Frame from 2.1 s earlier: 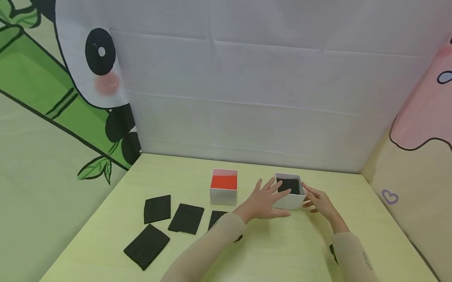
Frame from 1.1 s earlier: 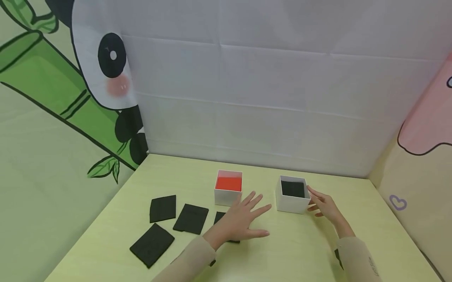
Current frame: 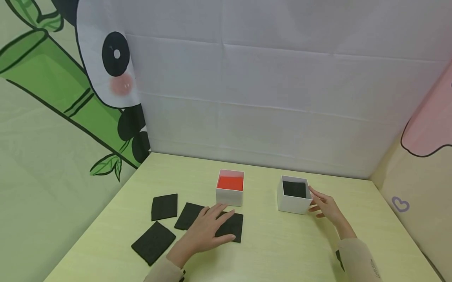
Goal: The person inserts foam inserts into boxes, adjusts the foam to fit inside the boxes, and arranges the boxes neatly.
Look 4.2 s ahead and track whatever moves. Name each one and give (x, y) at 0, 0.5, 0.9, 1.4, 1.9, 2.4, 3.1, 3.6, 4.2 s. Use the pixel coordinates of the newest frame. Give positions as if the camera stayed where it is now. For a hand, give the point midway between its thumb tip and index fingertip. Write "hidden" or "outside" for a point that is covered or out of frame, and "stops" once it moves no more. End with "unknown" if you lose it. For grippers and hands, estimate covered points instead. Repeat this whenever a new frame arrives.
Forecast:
left hand: (228, 222) (213, 223) (198, 222) (174, 221) (160, 229) (154, 238) (152, 241) (150, 237) (146, 235)

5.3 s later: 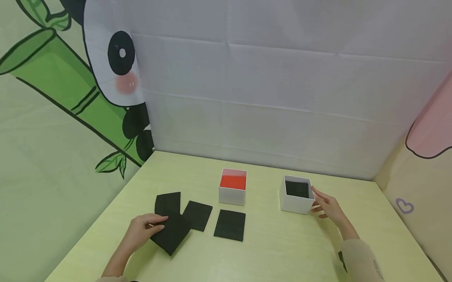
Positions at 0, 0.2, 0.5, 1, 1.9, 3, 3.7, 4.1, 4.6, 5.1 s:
black square foam insert: (169, 233) (178, 230) (189, 224) (204, 225) (237, 207) (263, 192) (280, 185) (285, 186) (293, 185) (297, 185)
left hand: (161, 222) (169, 222) (178, 219) (194, 219) (221, 204) (246, 189) (262, 183) (269, 183) (277, 182) (280, 181)

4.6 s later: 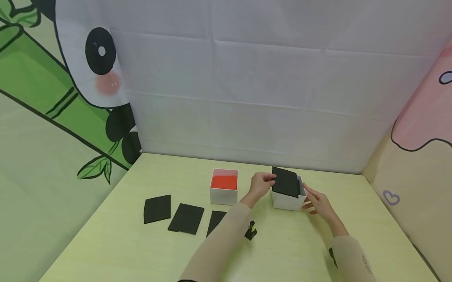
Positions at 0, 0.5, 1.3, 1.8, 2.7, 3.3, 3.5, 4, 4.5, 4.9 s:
left hand: (269, 179) (272, 177) (274, 181) (276, 184) (283, 192) (285, 192) stops

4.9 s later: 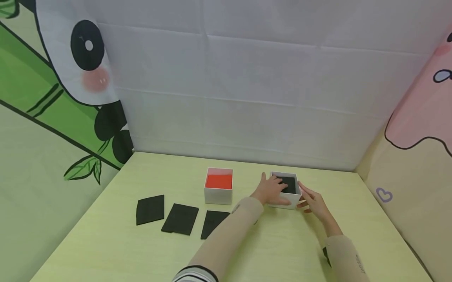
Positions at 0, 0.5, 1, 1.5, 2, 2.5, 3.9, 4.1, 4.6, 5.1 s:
black square foam insert: (213, 222) (213, 222) (213, 222) (213, 222) (213, 222) (213, 222) (213, 222) (213, 222) (215, 231) (215, 231)
left hand: (282, 193) (286, 192) (282, 193) (274, 195) (271, 199) (264, 205) (228, 216) (224, 220) (218, 226) (217, 228)

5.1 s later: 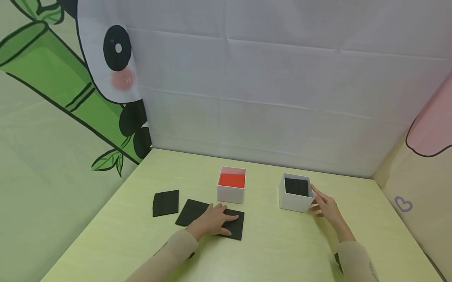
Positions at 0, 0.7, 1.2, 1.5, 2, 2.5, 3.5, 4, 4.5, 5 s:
black square foam insert: (230, 224) (227, 227) (230, 225) (233, 221) (236, 222) (244, 213) (260, 197) (271, 190) (280, 183) (287, 181)
left hand: (229, 225) (225, 224) (224, 216) (227, 212) (230, 207) (234, 203) (246, 188) (256, 180) (264, 174) (271, 173)

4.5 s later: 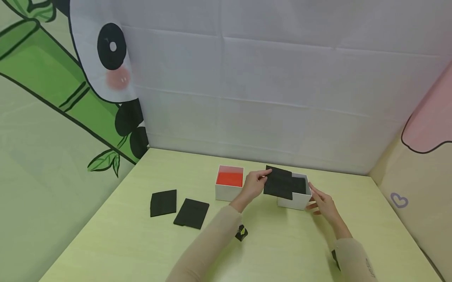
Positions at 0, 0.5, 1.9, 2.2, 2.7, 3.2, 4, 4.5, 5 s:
black square foam insert: (278, 183) (285, 180) (295, 180) (296, 181) (295, 185) stops
left hand: (262, 173) (269, 171) (280, 172) (281, 173) (279, 178) (279, 178) (287, 183) (291, 190) (292, 192)

